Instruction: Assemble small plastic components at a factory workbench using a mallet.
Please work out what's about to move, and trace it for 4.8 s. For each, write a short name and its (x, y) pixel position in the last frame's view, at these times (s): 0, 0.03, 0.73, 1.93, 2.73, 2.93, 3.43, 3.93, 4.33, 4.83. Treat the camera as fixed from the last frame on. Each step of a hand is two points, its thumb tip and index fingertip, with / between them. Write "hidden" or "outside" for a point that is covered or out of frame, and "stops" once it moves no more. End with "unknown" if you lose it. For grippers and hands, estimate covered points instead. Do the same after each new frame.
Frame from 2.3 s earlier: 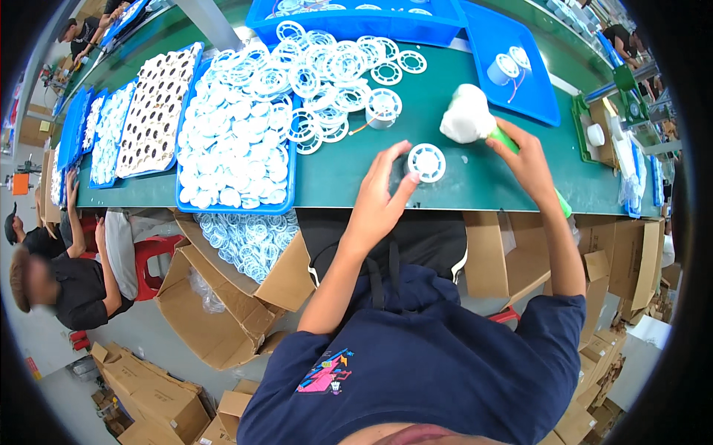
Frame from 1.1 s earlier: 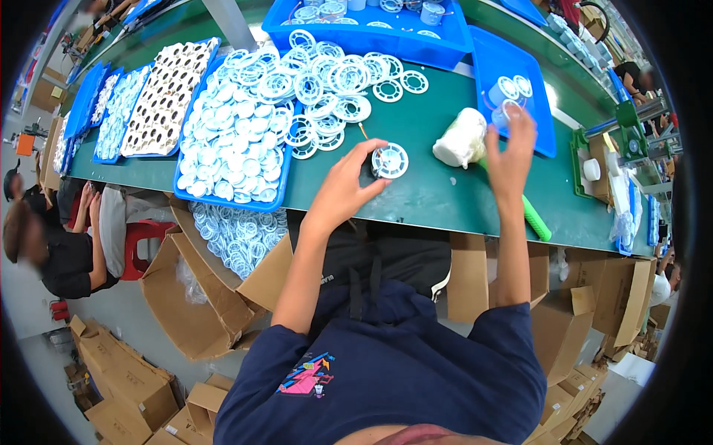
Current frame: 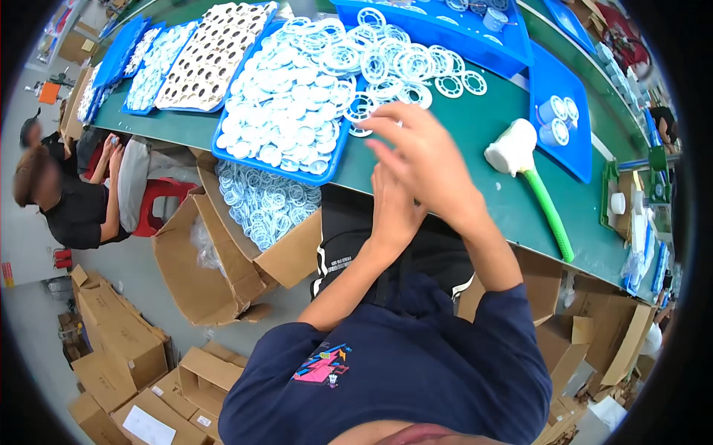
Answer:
white mallet with green handle: (527, 170) (527, 170) (527, 170) (527, 170) (527, 170) (527, 170) (527, 170) (527, 170) (527, 170) (538, 183)
pale blue slotted plastic ring: hidden hidden hidden hidden (455, 156) (418, 170) (421, 176) (420, 176) (420, 176) (432, 171)
left hand: (430, 184)/(416, 148) (431, 182)/(417, 148) (422, 196)/(406, 163) (427, 197)/(408, 160) (424, 200)/(409, 162) (422, 200)/(407, 163) unknown
right hand: (368, 152)/(362, 126) (349, 149)/(343, 127) (330, 139)/(327, 126) (446, 91)/(448, 81) (447, 173)/(466, 139) (416, 193)/(424, 151) (419, 199)/(428, 160) (417, 198)/(427, 160) (509, 183)/(518, 160) (535, 195)/(523, 201)

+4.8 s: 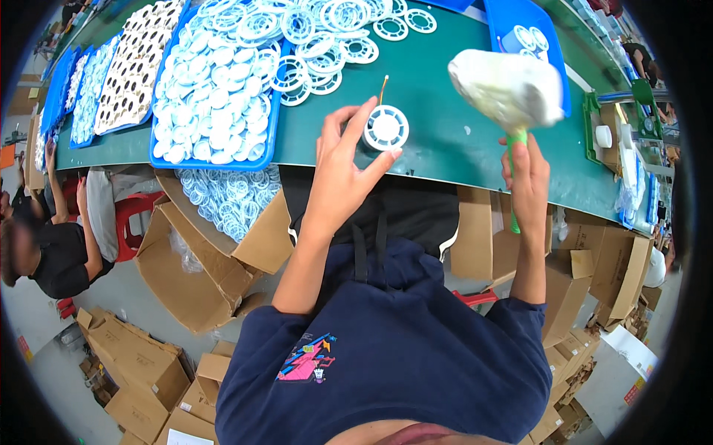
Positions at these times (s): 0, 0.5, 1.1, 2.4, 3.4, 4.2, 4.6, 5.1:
white mallet with green handle: (516, 125) (479, 145) (508, 145) (505, 130) (470, 102) stops
pale blue cylindrical housing with wire: (385, 129) (386, 127) (399, 119) (402, 120) (403, 121) (559, 82) (539, 79) (546, 73)
small white plastic disc: (387, 127) (388, 125) (401, 117) (404, 117) (407, 119) (561, 81) (544, 78) hidden
pale blue slotted plastic ring: (387, 127) (388, 125) (401, 117) (404, 117) (407, 119) (561, 81) (544, 78) hidden
left hand: (393, 155)/(373, 103) (392, 149)/(374, 104) (406, 140)/(392, 96) (415, 138)/(381, 91) (364, 159)/(349, 143) (368, 134)/(365, 138) (361, 124)/(359, 128) (374, 119)/(370, 121)
right hand: (514, 139)/(501, 146) (485, 164)/(486, 171) (504, 160)/(502, 169) (508, 148)/(505, 160) (470, 115)/(482, 91) (554, 78)/(572, 74) (544, 92)/(549, 72) outside

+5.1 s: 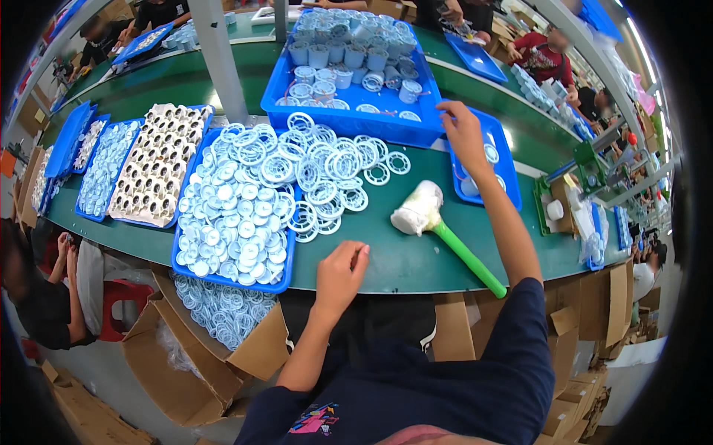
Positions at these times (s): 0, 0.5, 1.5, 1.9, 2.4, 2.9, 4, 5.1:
pale blue cylindrical housing with wire: hidden hidden hidden hidden hidden (392, 104) (358, 268) (343, 275)
pale blue cylindrical housing with wire: hidden hidden hidden hidden hidden (387, 74) (360, 227) (363, 225)
left hand: (366, 250)/(362, 251) (369, 256)/(366, 255) (364, 257)/(362, 255) (359, 254)/(357, 253) (358, 250)/(356, 251) (349, 241)/(337, 231) (372, 283)/(352, 247) (355, 286)/(335, 254)
right hand: (444, 116)/(439, 109) (417, 85)/(406, 72) (397, 74)/(401, 68) (400, 77)/(395, 68) (399, 105)/(391, 93) (405, 99)/(401, 78) (372, 218)/(364, 210) (356, 273)/(349, 264)

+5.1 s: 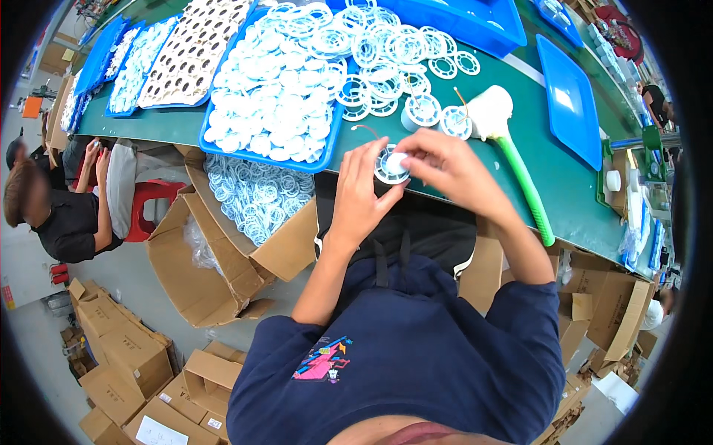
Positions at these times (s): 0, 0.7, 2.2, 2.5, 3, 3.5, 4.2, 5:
white mallet with green handle: (502, 140) (502, 140) (502, 140) (502, 140) (512, 182) (489, 185) (494, 183) (498, 158)
pale blue cylindrical housing with wire: (390, 167) (393, 164) (399, 164) (399, 162) (396, 154) (399, 156) (399, 152) (411, 164)
small white plastic disc: (397, 162) (395, 161) (400, 161) (398, 159) (395, 151) (398, 155) (399, 149) (411, 162)
pale blue slotted plastic ring: hidden (358, 93) (400, 162) (399, 160) (396, 152) (399, 155) (400, 149) (412, 162)
left hand: (400, 183)/(385, 140) (408, 180)/(383, 144) (412, 182)/(384, 146) (415, 181)/(384, 144) (409, 177)/(386, 133) (403, 172)/(380, 126) (408, 178)/(380, 127) (409, 185)/(384, 119)
right hand: (406, 164)/(399, 152) (364, 111)/(364, 95) (393, 183)/(402, 145) (509, 151)/(519, 130) (510, 201)/(501, 217) (488, 206)/(490, 228) (494, 206)/(498, 225) (503, 180)/(508, 212)

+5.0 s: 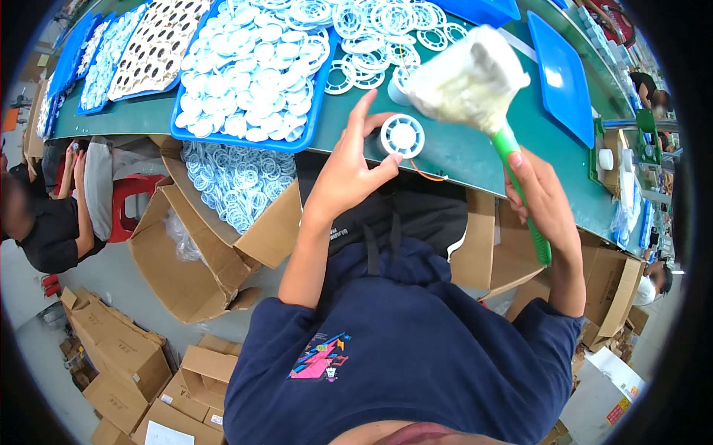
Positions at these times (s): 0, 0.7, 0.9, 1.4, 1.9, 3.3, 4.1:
white mallet with green handle: (498, 131) (495, 90) stops
pale blue cylindrical housing with wire: (401, 138) (445, 144) (473, 154) (564, 86) (567, 92) stops
pale blue cylindrical housing with wire: (444, 93) (444, 93) (444, 93) (448, 95) (427, 135) stops
small white plastic disc: (402, 136) (451, 141) (481, 152) (539, 114) (573, 91) stops
pale blue slotted plastic ring: (402, 136) (450, 142) (479, 152) (565, 86) (573, 91) stops
left hand: (399, 161)/(370, 91) (454, 171)/(439, 127) (474, 176)/(464, 128) (453, 123)/(433, 74) (421, 143)/(415, 108) (432, 157)/(417, 115) (436, 155)/(418, 114)
right hand: (501, 155)/(506, 189) (498, 142)/(513, 112) (462, 171)/(474, 125) (555, 82)/(573, 80) (304, 83)/(289, 67) (428, 110)/(429, 95) (421, 53)/(429, 40)

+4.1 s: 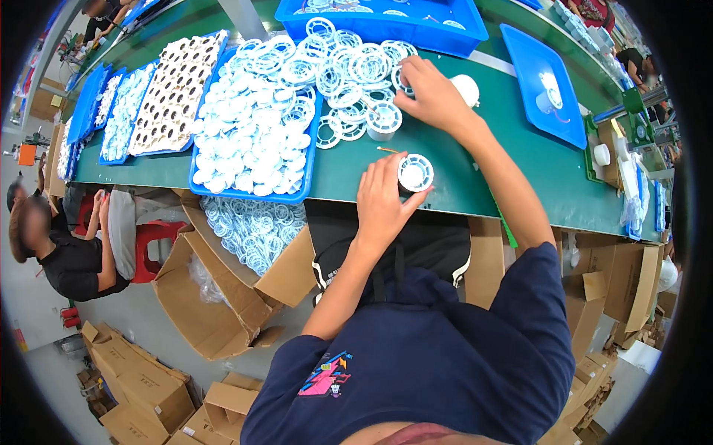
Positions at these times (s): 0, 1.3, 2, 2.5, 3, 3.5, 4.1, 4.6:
white mallet with green handle: (470, 106) (470, 106) (470, 106) (470, 106) (470, 106) (470, 106) (500, 178) (509, 175)
pale blue cylindrical housing with wire: (413, 175) (419, 177) (420, 178) (416, 177) (416, 177) (417, 176) (424, 170) (427, 166)
small white plastic disc: (414, 174) (422, 176) (424, 177) (416, 174) (418, 175) (417, 175) (426, 169) (430, 164)
pale blue slotted plastic ring: (405, 78) (420, 173) (420, 175) (416, 174) (418, 174) (417, 174) (426, 169) (429, 164)
left hand: (426, 190)/(403, 155) (419, 194)/(401, 158) (416, 195)/(400, 159) (422, 192)/(399, 157) (432, 193)/(400, 158) (433, 195)/(399, 161) (437, 190)/(410, 154) (435, 186)/(407, 141)
right hand: (401, 95)/(407, 81) (417, 193)/(426, 156) (421, 195)/(437, 158) (411, 193)/(420, 157) (413, 194)/(420, 157) (457, 160)/(479, 132) (508, 202)/(504, 180) (517, 199)/(512, 175)

